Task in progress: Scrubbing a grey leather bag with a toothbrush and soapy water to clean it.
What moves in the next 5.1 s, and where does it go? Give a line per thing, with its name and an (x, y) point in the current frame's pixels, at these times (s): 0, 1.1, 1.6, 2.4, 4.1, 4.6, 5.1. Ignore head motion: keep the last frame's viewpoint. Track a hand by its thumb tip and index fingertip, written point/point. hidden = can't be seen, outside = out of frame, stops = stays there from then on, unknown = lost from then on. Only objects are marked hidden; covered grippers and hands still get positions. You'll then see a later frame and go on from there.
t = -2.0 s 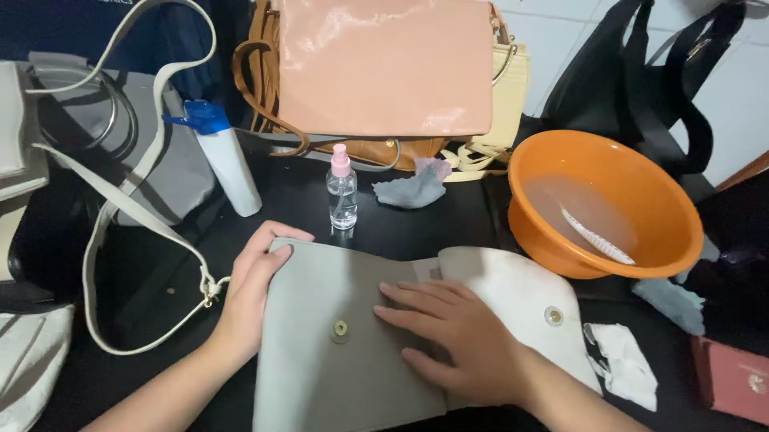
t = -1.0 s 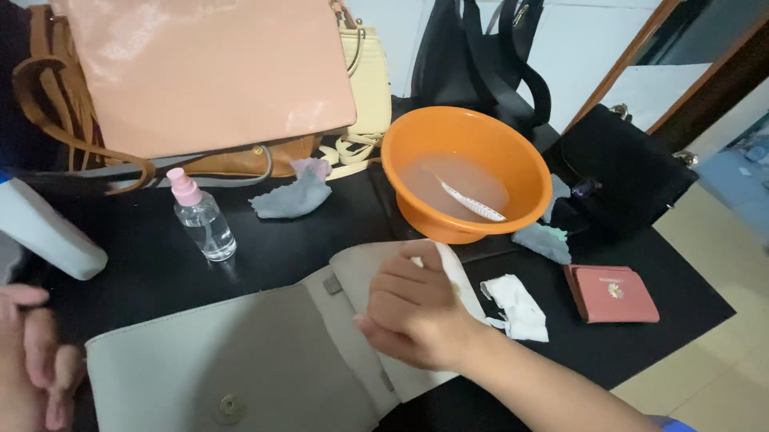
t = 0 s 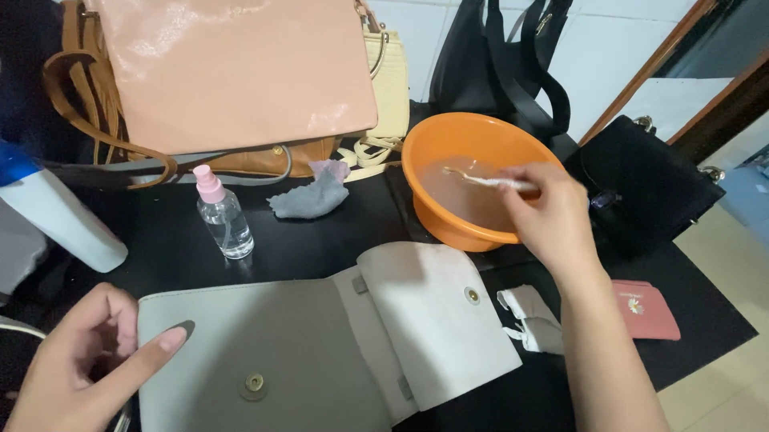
white toothbrush: (495, 182) (600, 152) (590, 172) (582, 172) hidden hidden (514, 145)
left hand: (181, 333)/(117, 355) (169, 315)/(166, 359) (160, 303)/(171, 352) (149, 302)/(172, 341) (172, 426)/(177, 278) outside/(171, 276) outside/(158, 275)
right hand: (505, 185)/(500, 178) (622, 138)/(650, 106) (646, 144)/(652, 137) (639, 148)/(633, 147) unknown

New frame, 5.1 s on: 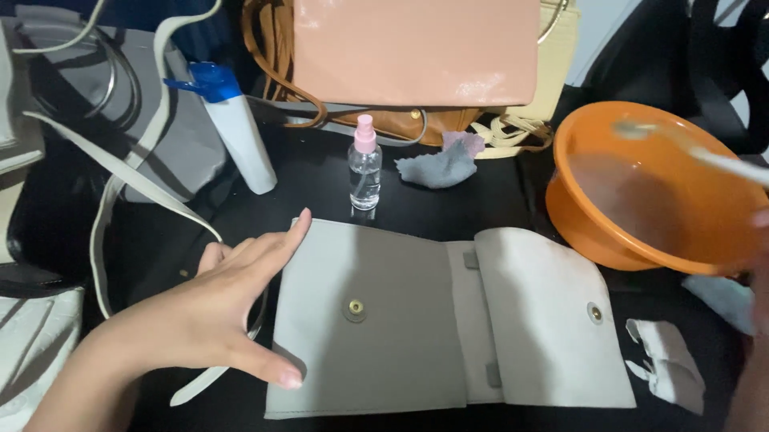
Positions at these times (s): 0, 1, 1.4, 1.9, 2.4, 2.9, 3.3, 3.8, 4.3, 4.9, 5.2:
white toothbrush: (709, 156) (390, 284) (398, 277) (398, 278) (390, 283) (381, 302) (367, 294) (384, 313) (405, 261) (405, 260) (410, 293)
left hand: (297, 383)/(306, 212) (301, 384)/(300, 217) (301, 382)/(298, 215) (301, 382)/(298, 216) (301, 381)/(296, 217) (300, 381)/(295, 216) (302, 382)/(289, 211) stops
right hand: (741, 230)/(726, 242) (431, 310)/(405, 294) (436, 303)/(413, 285) (436, 302)/(415, 287) (436, 305)/(407, 289) (434, 308)/(400, 296) (420, 303)/(379, 294) (441, 306)/(405, 301) (456, 287)/(423, 265) (460, 274)/(421, 258) (464, 289)/(423, 286)

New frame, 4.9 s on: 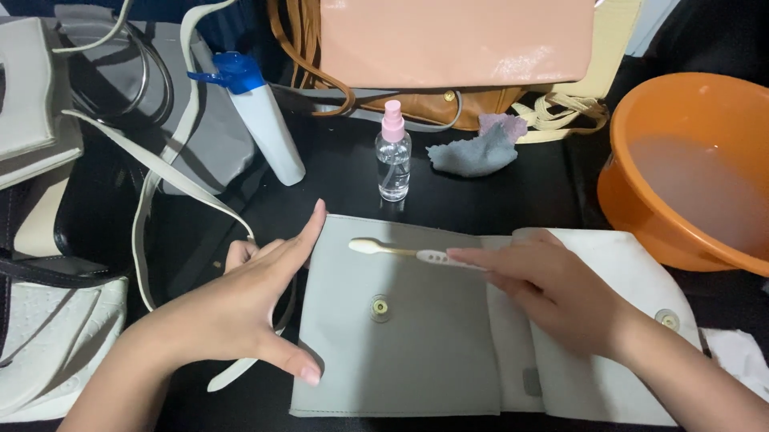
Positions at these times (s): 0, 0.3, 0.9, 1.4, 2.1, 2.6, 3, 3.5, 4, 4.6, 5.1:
white toothbrush: (434, 257) (439, 292) (426, 287) (430, 327) (421, 287) (409, 347) (413, 367) (418, 366) (413, 318) (438, 364) (446, 318)
right hand: (494, 273)/(452, 255) (498, 289)/(452, 285) (496, 293)/(447, 285) (490, 323)/(449, 320) (490, 304)/(437, 293) (479, 346)/(426, 340) (480, 362)/(425, 358) (483, 354)/(432, 352) (485, 335)/(427, 328) (505, 348)/(454, 351) (511, 321)/(461, 315)

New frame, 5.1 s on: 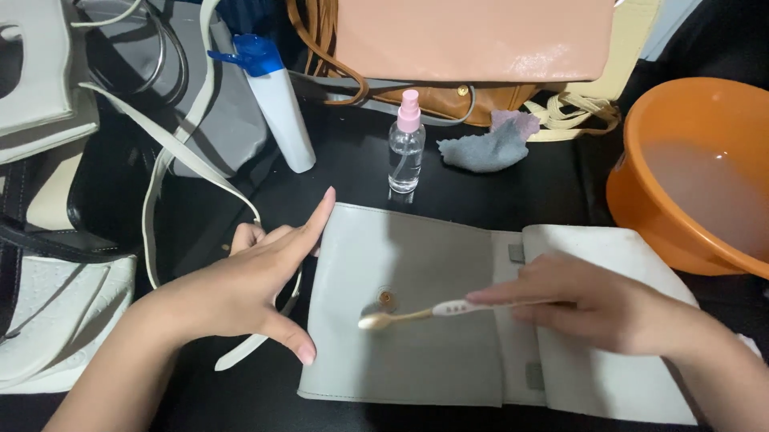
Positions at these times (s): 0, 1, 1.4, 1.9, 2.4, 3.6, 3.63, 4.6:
white toothbrush: (453, 308) (453, 282) (459, 239) (460, 234) (451, 258) (432, 274) (435, 266) (444, 286)
left hand: (323, 360)/(328, 192) (322, 360)/(331, 192) (321, 358)/(331, 192) (321, 357)/(330, 192) (321, 358)/(330, 193) (321, 358)/(330, 192) (321, 358)/(330, 193) (328, 341)/(333, 196)
right hand: (518, 314)/(468, 305) (509, 278)/(472, 272) (515, 253)/(486, 229) (513, 256)/(480, 237) (508, 270)/(476, 254) (496, 288)/(463, 265) (494, 289)/(464, 264) (507, 311)/(468, 290)

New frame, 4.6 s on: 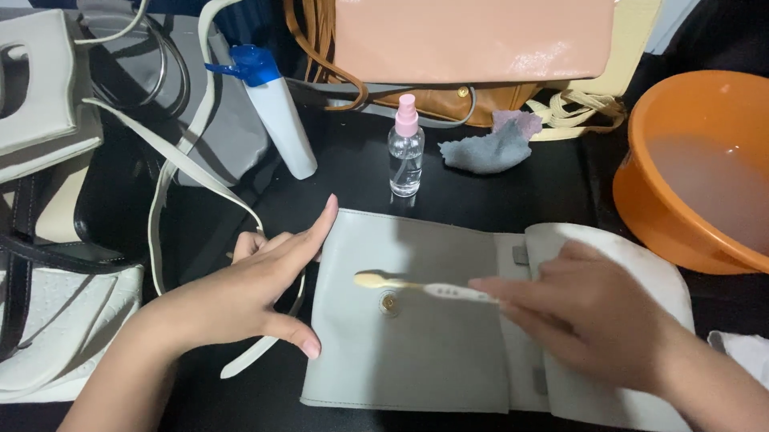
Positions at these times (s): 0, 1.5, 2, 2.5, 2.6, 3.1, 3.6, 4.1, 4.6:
white toothbrush: (446, 292) (455, 295) (476, 263) (475, 249) (467, 283) (485, 251) (484, 274) (484, 306) (468, 247)
left hand: (330, 349)/(334, 203) (341, 260)/(346, 217) (336, 240)/(345, 215) stops
right hand: (510, 317)/(470, 296) (521, 316)/(481, 286) (546, 293)/(491, 264) (541, 288)/(500, 254) (534, 308)/(491, 277) (552, 293)/(509, 264) (561, 299)/(512, 268) (557, 316)/(510, 289) (530, 272)/(499, 252)

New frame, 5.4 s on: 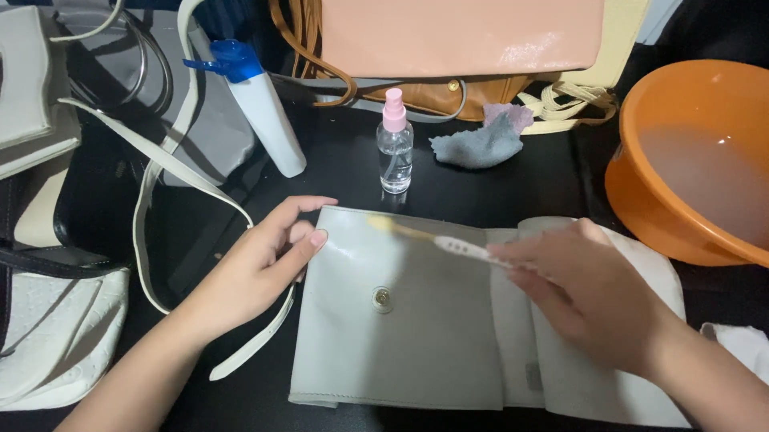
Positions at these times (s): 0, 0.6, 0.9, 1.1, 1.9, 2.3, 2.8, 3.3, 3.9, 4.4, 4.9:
white toothbrush: (455, 246) (442, 249) (434, 258) (422, 288) (417, 242) (403, 264) (409, 249) (412, 268) (425, 284) (445, 235) (442, 266)
left hand: (320, 236)/(337, 209) (316, 234)/(337, 204) (314, 233)/(337, 202) (311, 232)/(337, 201) (311, 232)/(337, 199) (311, 280)/(335, 192) (306, 287)/(335, 188) (310, 284)/(327, 179) (302, 290)/(341, 188) (305, 293)/(335, 192) (305, 298)/(337, 193)
right hand: (518, 281)/(487, 260) (504, 284)/(471, 260) (501, 292)/(460, 269) (491, 298)/(446, 279) (476, 280)/(439, 246) (474, 291)/(430, 264) (476, 284)/(428, 255) (492, 287)/(434, 270) (495, 286)/(447, 274) (510, 265)/(464, 244) (518, 271)/(469, 264)

